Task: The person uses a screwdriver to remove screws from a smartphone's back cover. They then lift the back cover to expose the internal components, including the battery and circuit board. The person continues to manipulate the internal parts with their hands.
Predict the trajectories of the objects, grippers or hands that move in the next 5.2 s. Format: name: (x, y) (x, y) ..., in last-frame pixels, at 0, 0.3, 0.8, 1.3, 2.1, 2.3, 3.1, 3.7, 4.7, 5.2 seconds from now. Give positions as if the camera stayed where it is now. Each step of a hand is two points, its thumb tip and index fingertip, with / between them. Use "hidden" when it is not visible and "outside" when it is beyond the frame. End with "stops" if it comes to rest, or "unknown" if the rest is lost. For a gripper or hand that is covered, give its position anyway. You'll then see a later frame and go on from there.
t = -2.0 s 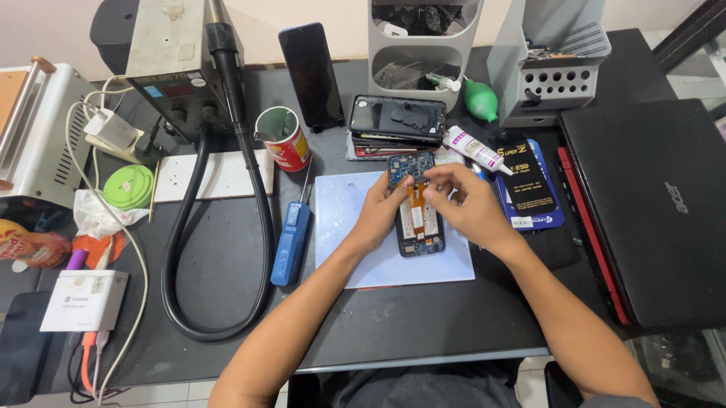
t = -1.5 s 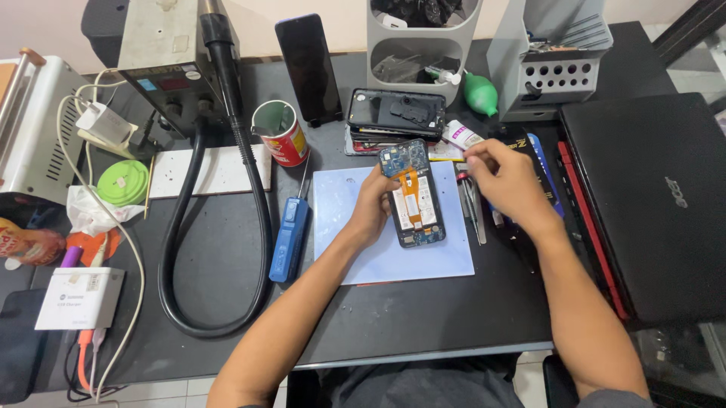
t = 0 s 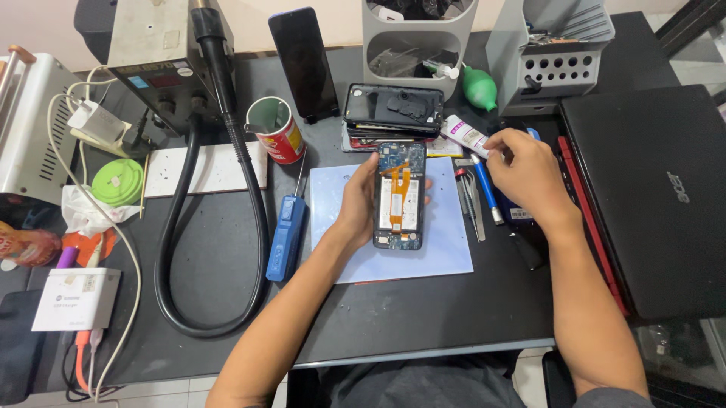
opened smartphone with exposed battery: (400, 195) (408, 205) (410, 209) (409, 206) (406, 199) (405, 199) (406, 199) (404, 192) stops
black Super Z card with gold lettering: hidden hidden hidden hidden (532, 162) (534, 156) (525, 155) (476, 150) (442, 111) (478, 131)
left hand: (374, 154)/(415, 160) (392, 163)/(429, 177) (397, 166)/(434, 181) (393, 162)/(432, 176) (385, 160)/(424, 166) (384, 159)/(424, 166) (386, 161)/(424, 168) (383, 166)/(412, 159) (389, 172)/(399, 153) (388, 174)/(396, 152)
right hand: (493, 153)/(490, 146) (494, 149)/(493, 143) (476, 155)/(481, 136) (475, 147)/(490, 134) (517, 137)/(528, 130) (507, 164)/(542, 147) (516, 162)/(540, 128) (474, 156)/(488, 145) (438, 166)/(427, 164) (435, 171)/(436, 171)

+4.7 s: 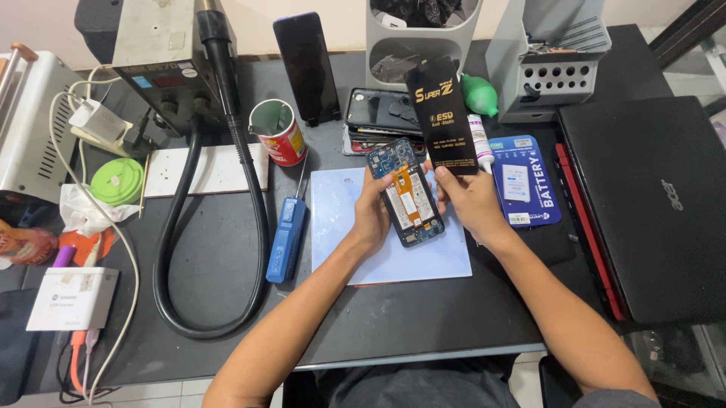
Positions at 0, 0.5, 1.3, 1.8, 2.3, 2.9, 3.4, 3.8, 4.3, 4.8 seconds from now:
black Super Z card with gold lettering: (442, 117) (478, 137) (452, 167) (460, 157) (465, 158) (478, 145) (477, 148) (455, 164) (452, 161) (458, 155)
right hand: (437, 171)/(426, 169) (434, 175)/(435, 176) (429, 184)/(436, 173) (429, 180)/(433, 176) (429, 178)/(434, 175) (432, 174)/(435, 177) (430, 175)/(435, 176) (427, 179)/(431, 176) stops

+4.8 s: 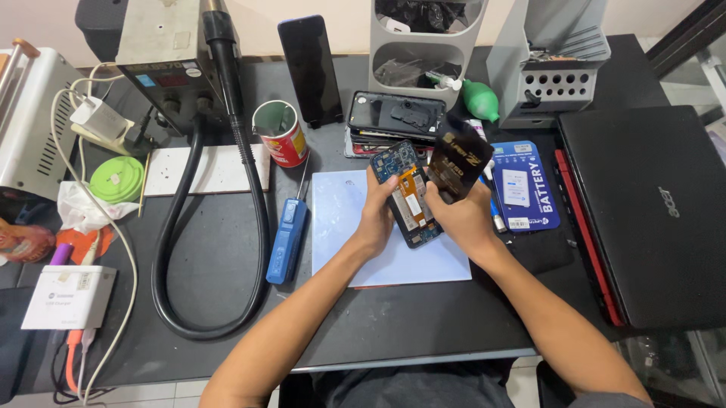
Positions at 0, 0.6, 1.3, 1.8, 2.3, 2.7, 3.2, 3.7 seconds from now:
black Super Z card with gold lettering: (458, 159) (472, 142) (461, 150) (438, 198) (442, 195) (448, 154) (517, 143) (517, 150)
right hand: (429, 185)/(431, 172) (435, 184)/(439, 177) (432, 190)/(438, 180) (427, 193)/(433, 195) (426, 188)/(431, 186) (428, 179)/(430, 171) (513, 183)/(534, 151) (503, 165)/(519, 143)

